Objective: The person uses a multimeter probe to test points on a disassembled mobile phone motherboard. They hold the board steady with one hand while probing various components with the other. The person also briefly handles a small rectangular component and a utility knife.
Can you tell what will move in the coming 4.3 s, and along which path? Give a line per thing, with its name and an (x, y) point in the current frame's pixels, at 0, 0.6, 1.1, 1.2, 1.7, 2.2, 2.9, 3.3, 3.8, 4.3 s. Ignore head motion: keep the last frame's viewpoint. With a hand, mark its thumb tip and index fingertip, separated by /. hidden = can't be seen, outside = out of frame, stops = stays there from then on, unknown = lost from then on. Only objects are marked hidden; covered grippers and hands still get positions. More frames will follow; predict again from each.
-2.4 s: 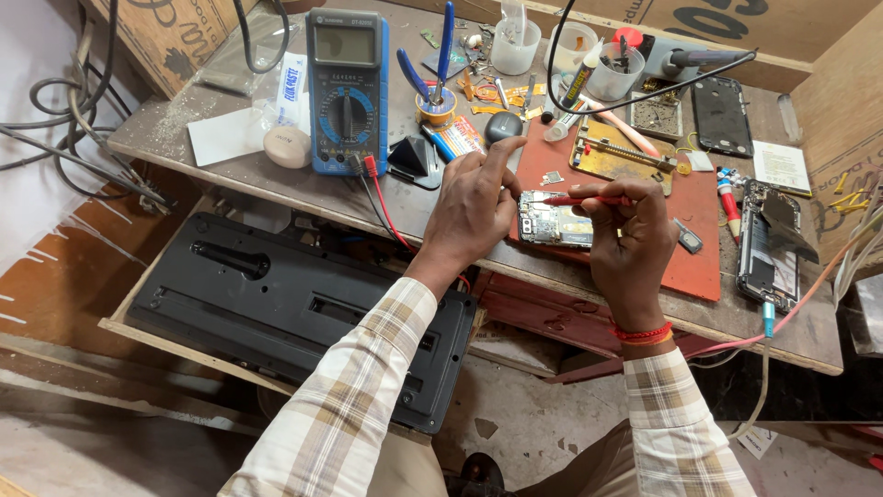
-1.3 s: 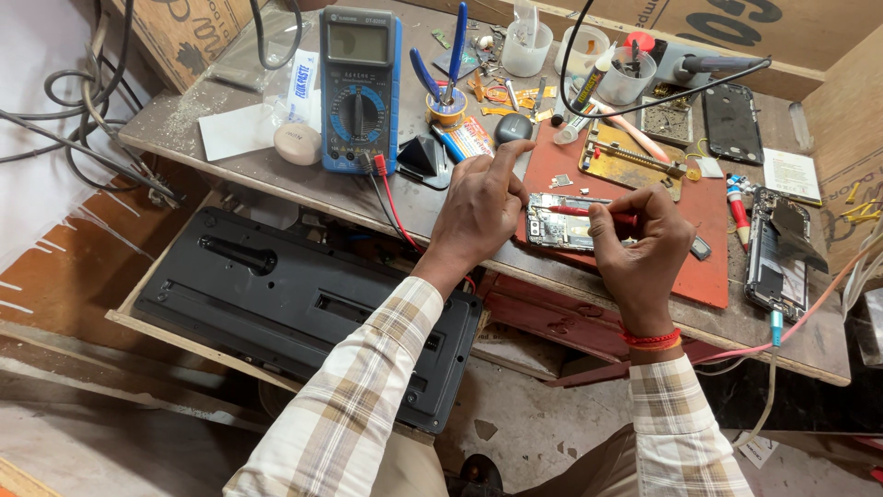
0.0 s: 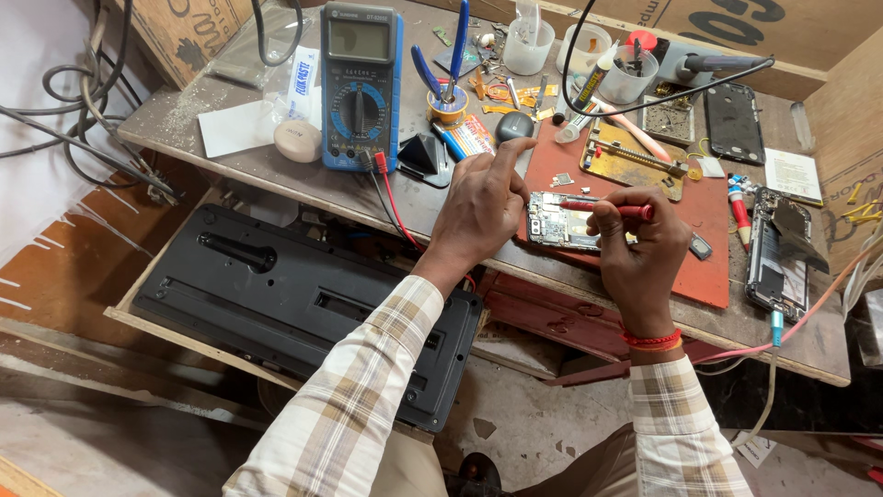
red multimeter probe: (604, 208) (589, 209) (594, 209) (596, 209) (604, 209) (602, 212) (612, 210) (626, 212) (603, 212) (604, 215)
right hand: (595, 197)/(606, 203) (581, 209)/(587, 206) (589, 206)/(593, 205) (590, 206)/(593, 205) (600, 201)/(605, 205) (594, 201)/(603, 208) (609, 197)/(616, 204) (623, 197)/(626, 207) (597, 204)/(606, 208) (599, 206)/(607, 212)

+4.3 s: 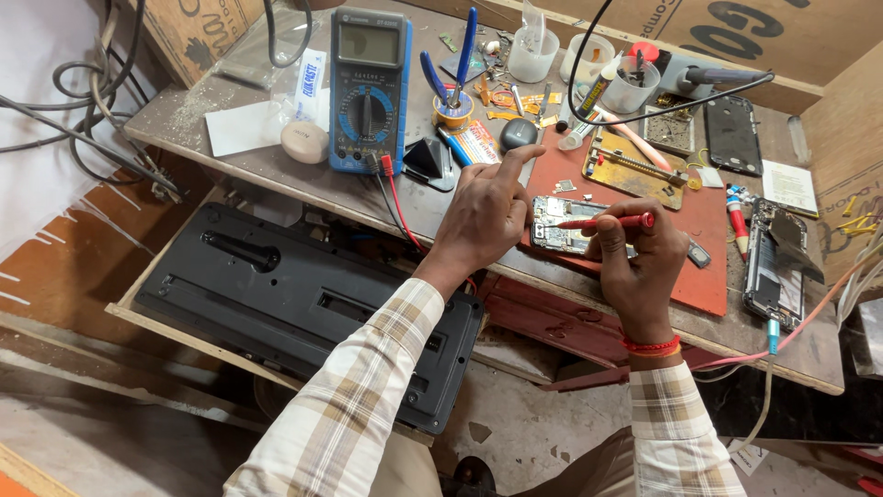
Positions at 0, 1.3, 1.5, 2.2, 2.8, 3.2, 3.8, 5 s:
red multimeter probe: (604, 222) (610, 206) (609, 196) (628, 197) (649, 206) (727, 234) (698, 222) (711, 230)
opened phone with exposed motherboard: (574, 229) (575, 228) (576, 227) (584, 228) (588, 230) (595, 231) stops
left hand: (519, 199)/(538, 142) (535, 248)/(541, 152) (530, 247)/(537, 151) (534, 245)/(546, 157) (537, 247)/(546, 209) (535, 246)/(549, 225) (531, 249)/(552, 225) (526, 255)/(545, 240)
right hand: (600, 213)/(607, 219) (610, 198)/(613, 205) (609, 189)/(614, 193) (624, 190)/(631, 190) (654, 195)/(650, 196) (746, 222)/(732, 218) (708, 211)/(701, 214) (725, 215)/(710, 220)

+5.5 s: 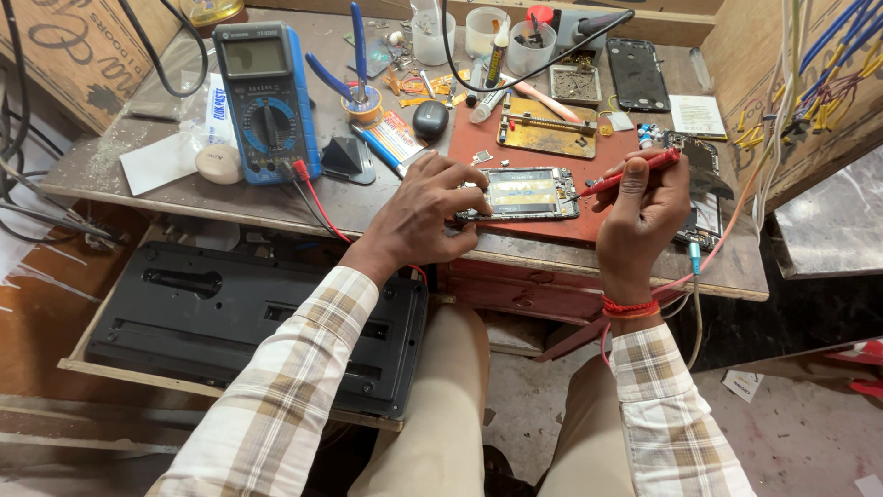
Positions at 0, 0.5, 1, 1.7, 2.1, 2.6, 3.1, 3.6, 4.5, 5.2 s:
red multimeter probe: (629, 173) (639, 154) (520, 179) (520, 181) (519, 179) (515, 178) (516, 174) (538, 157) (590, 162) (511, 153)
opened phone with exposed motherboard: (519, 193) (520, 193) (494, 198) (500, 199) (498, 201) (498, 200) (517, 201) stops
left hand: (472, 234)/(479, 215) (470, 220)/(485, 194) (471, 212)/(478, 164) (476, 215)/(484, 157) (477, 215)/(484, 158) (477, 212)/(485, 155) (478, 213)/(484, 155) (478, 213)/(484, 155) (487, 222)/(477, 149) (487, 224)/(484, 144)
right hand: (638, 157)/(628, 163) (648, 138)/(631, 149) (505, 206)/(530, 202) (509, 205)/(524, 208) (511, 204)/(525, 205) (508, 206)/(527, 204) (513, 208)/(534, 195) (515, 196)/(550, 200) (564, 201)/(579, 195) (491, 176)/(513, 179)

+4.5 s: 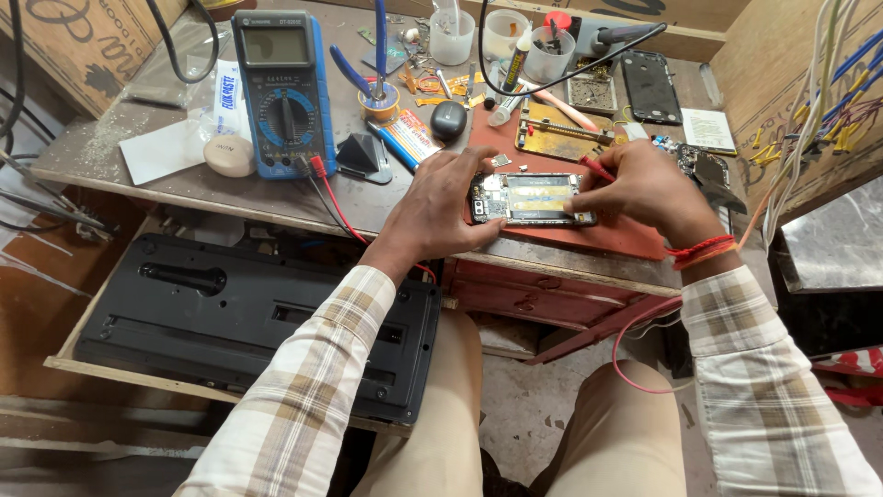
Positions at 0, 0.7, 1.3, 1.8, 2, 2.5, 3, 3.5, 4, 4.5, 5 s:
red multimeter probe: (600, 170) (522, 158) (521, 154) (522, 154) (524, 155) (520, 156) (521, 151) (515, 154) (515, 151) (522, 151) (527, 144)
left hand: (498, 226)/(491, 152) (498, 228)/(499, 148) (500, 225)/(501, 145) (499, 228)/(498, 147) (500, 227)/(500, 144) (500, 227)/(496, 149) (502, 227)/(494, 140) (508, 224)/(501, 133) stops
right hand: (572, 208)/(586, 202) (501, 180)/(522, 184) (502, 179)/(524, 182) (503, 183)/(531, 185) (505, 184)/(541, 184) (506, 187)/(526, 183) (515, 184)/(532, 184) (505, 182)/(526, 188) (507, 191)/(528, 185) (502, 192)/(544, 179) (505, 188)/(539, 173)

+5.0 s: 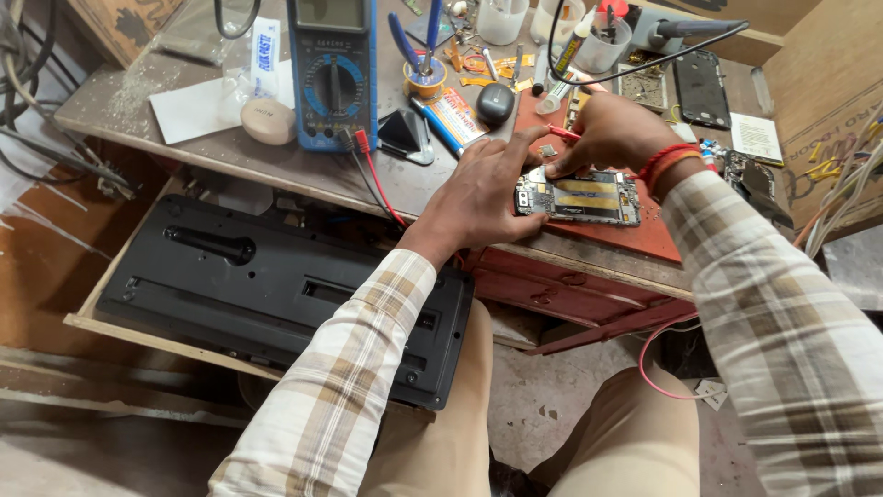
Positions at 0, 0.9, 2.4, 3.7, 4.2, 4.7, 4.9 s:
right hand: (539, 179)/(574, 166) (552, 172)/(560, 182) (539, 183)/(576, 175) (548, 176)/(567, 172) (548, 178)/(569, 174) stops

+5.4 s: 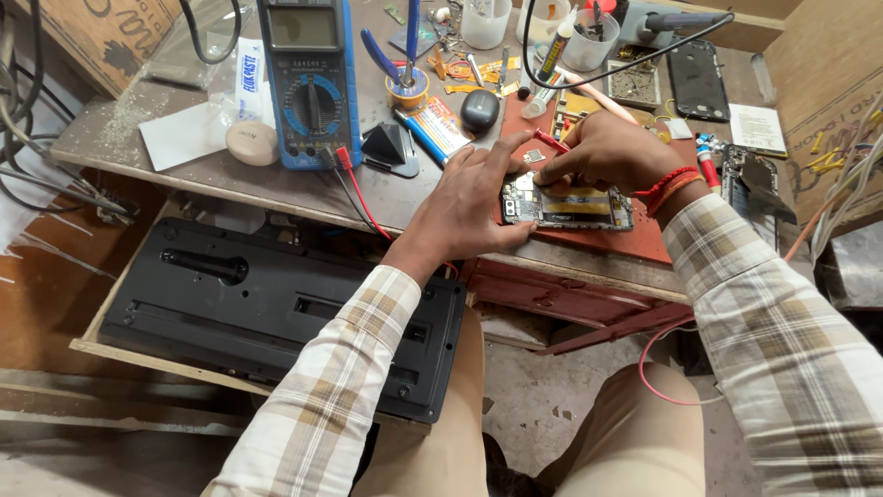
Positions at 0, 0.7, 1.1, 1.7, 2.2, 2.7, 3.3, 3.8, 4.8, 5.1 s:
right hand: (538, 178)/(565, 187) (547, 173)/(569, 181) (539, 182)/(568, 180) (531, 183)/(555, 181) (534, 177)/(557, 182) (538, 173)/(550, 181) (536, 176)/(556, 181) (531, 176)/(550, 176) (520, 174)/(545, 186) (526, 173)/(548, 183)

